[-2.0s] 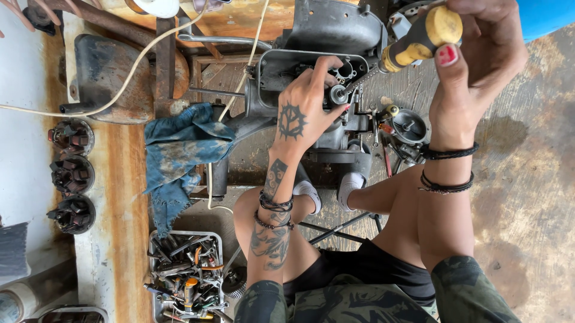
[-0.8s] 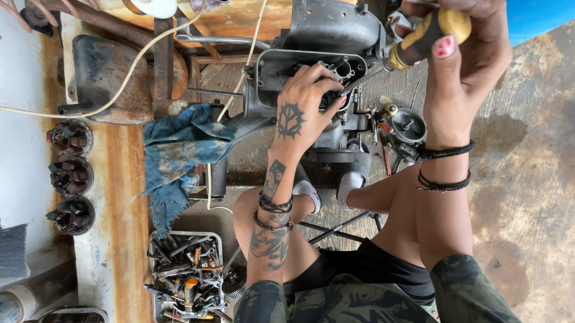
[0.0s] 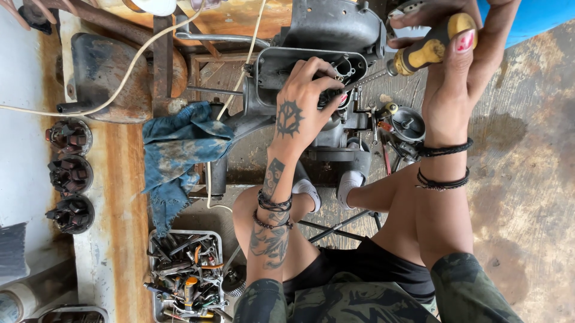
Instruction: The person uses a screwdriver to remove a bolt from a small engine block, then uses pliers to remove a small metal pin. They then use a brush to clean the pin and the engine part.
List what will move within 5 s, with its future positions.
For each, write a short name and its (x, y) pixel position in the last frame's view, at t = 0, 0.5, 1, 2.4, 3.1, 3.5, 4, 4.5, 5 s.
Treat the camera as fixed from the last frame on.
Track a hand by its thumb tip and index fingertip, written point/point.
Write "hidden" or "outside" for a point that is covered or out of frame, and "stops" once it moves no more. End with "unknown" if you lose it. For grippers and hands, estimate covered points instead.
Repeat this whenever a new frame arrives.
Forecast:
yellow and black screwdriver: (422, 53) (432, 58) (359, 90) (376, 81) (384, 87) (416, 92) (456, 117) (417, 137) (415, 140)
small round metal carburetor cap: (336, 93) (336, 93) (340, 93) (352, 77) (343, 85) (373, 97) (437, 117) hidden hidden
left hand: (344, 93)/(340, 88) (335, 74)/(334, 62) (329, 70)/(328, 51) (346, 79)/(352, 69) (346, 89)/(331, 70) (379, 107)/(367, 79) (392, 82)/(384, 69) (369, 71)/(366, 66) (372, 62)/(361, 63)
right hand: (466, 40)/outside (390, 52)/(395, 42) (340, 109)/(343, 82) (350, 88)/(352, 65) (351, 90)/(345, 73) (376, 106)/(377, 86) (436, 124)/(437, 109) (411, 135)/(415, 130) (411, 138)/(418, 133)

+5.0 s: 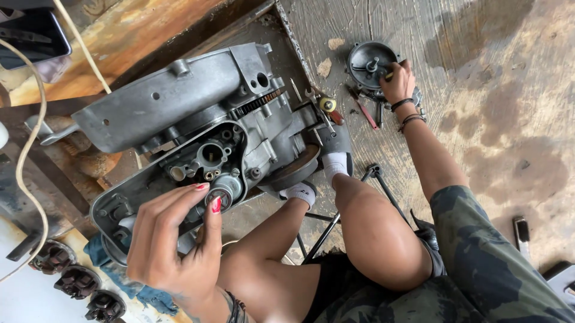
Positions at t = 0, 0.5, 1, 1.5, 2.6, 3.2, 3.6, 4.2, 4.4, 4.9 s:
yellow and black screwdriver: (389, 77) (405, 70) (394, 73) (351, 82) (427, 109) (317, 136) (308, 149) (328, 269) (245, 236) outside
round gray metal engine cover: (373, 66) (373, 66) (380, 35) (373, 43) (370, 52) stops
left hand: (212, 194)/(205, 190) (213, 197)/(203, 191) (209, 195)/(199, 187) (205, 202)/(196, 191) (229, 226)/(209, 216) (268, 237)/(259, 240) (252, 246)/(245, 255) (333, 245)/(319, 234) (273, 253)/(253, 231) (79, 316)/(87, 311)
right hand: (383, 77)/(390, 67) (394, 71)/(412, 67) (393, 52)/(407, 55) (352, 57)/(351, 70) (446, 81)/(435, 88) (294, 144)/(307, 131) (287, 156)/(300, 144) outside/(333, 269) (419, 122)/(419, 110) (392, 143)/(397, 147)

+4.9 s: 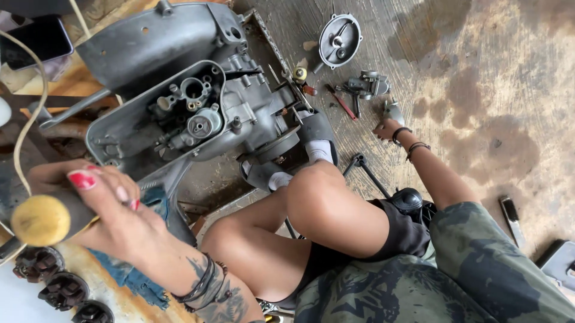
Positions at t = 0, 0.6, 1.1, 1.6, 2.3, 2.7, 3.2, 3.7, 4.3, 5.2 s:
yellow and black screwdriver: (59, 215) (105, 177) (113, 156) (148, 156) (179, 150) (191, 147) (191, 148) (188, 151) (190, 155) (194, 147)
red-handled screwdriver: (307, 90) (307, 90) (340, 94) (389, 23) (210, 48) (185, 40) (181, 49) (167, 46) (192, 41) (200, 40)
left hand: (82, 165)/(88, 179) (102, 148)/(108, 141) (123, 126)/(124, 123) (176, 133)/(138, 116) (207, 136)/(168, 119) (211, 130)/(180, 118) (207, 132)/(183, 124) (203, 137)/(184, 130) (196, 138)/(186, 126) (212, 130)/(189, 121)
right hand: (371, 131)/(377, 135) (316, 106)/(321, 86) (330, 95)/(332, 86) (390, 14)/outside (192, 54)/(210, 40) (160, 33)/(186, 36) (159, 49)/(183, 50) (147, 48)/(165, 43) (175, 37)/(188, 42) (181, 29)/(195, 42)

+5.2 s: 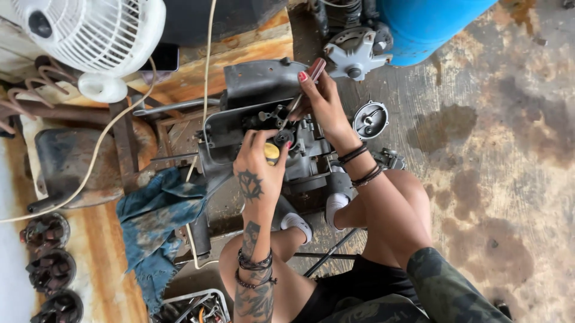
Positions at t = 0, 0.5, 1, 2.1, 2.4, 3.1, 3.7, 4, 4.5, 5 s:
red-handled screwdriver: (307, 83) (310, 83) (308, 90) (327, 95) (327, 96) (334, 94) (333, 86) (332, 87) (326, 93) (325, 93)
right hand: (301, 73)/(301, 83) (301, 75)/(301, 82) (300, 82)/(306, 92) (324, 88)/(323, 94) (322, 88)/(321, 95) (331, 91)/(330, 83) (333, 81)/(354, 59) (333, 83)/(351, 61) (325, 85)/(329, 78) (321, 82)/(325, 82)

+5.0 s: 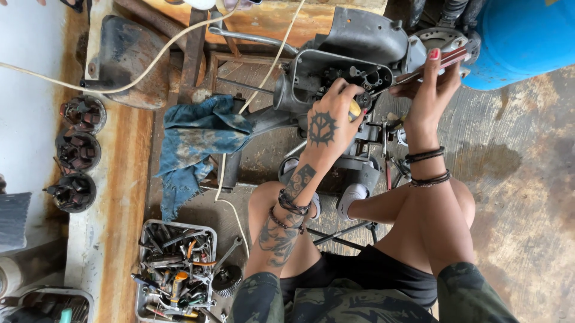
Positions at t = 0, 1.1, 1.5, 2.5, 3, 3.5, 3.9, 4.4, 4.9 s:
yellow and black screwdriver: (353, 110) (355, 110) (356, 110) (341, 125) (320, 190) (217, 194) (241, 199) (271, 204) (302, 210)
red-handled screwdriver: (429, 67) (406, 77) (408, 77) (429, 111) (400, 175) (208, 137) (239, 142) (280, 149) (325, 156)
left hand: (362, 112)/(360, 94) (365, 108)/(363, 92) (365, 107)/(363, 92) (377, 126)/(362, 110) (349, 195)/(343, 191) (254, 168)/(261, 174) (315, 101)/(319, 89) (329, 106)/(325, 93) (327, 211)/(322, 201)
right hand: (435, 53)/(432, 58) (414, 66)/(403, 78) (414, 67)/(404, 79) (441, 99)/(429, 107) (387, 211)/(384, 178) (331, 227)/(332, 226) (310, 232)/(309, 231) (322, 229)/(323, 230) (332, 200)/(335, 196)

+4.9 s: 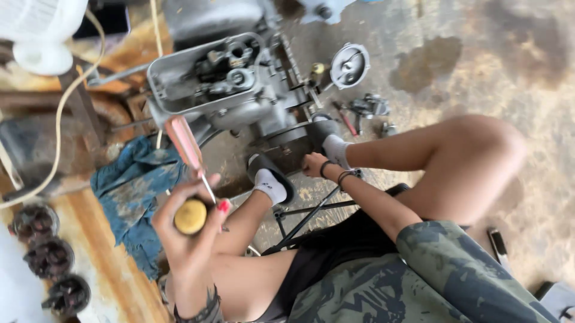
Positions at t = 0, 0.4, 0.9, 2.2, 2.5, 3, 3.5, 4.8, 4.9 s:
yellow and black screwdriver: (191, 217) (263, 278) outside outside outside (282, 302) (274, 303) outside outside
red-handled screwdriver: (189, 153) (275, 232) outside outside (416, 157) (332, 86) (313, 81) (319, 228) (319, 228)
small ring-shaped mesh filter: hidden hidden (424, 314) outside (383, 320) (306, 270) (297, 270) (357, 320) outside
left hand: (224, 203)/(211, 197) (296, 257)/(282, 237) outside/(411, 320) outside outside (305, 285)/(303, 288) (295, 286)/(293, 287) outside outside
right hand: (301, 175)/(304, 170) (308, 193)/(307, 188) outside (532, 320)/(502, 298) (432, 141)/(431, 136) (327, 84)/(329, 78) (309, 81)/(311, 75) outside/(357, 306) outside/(365, 313)

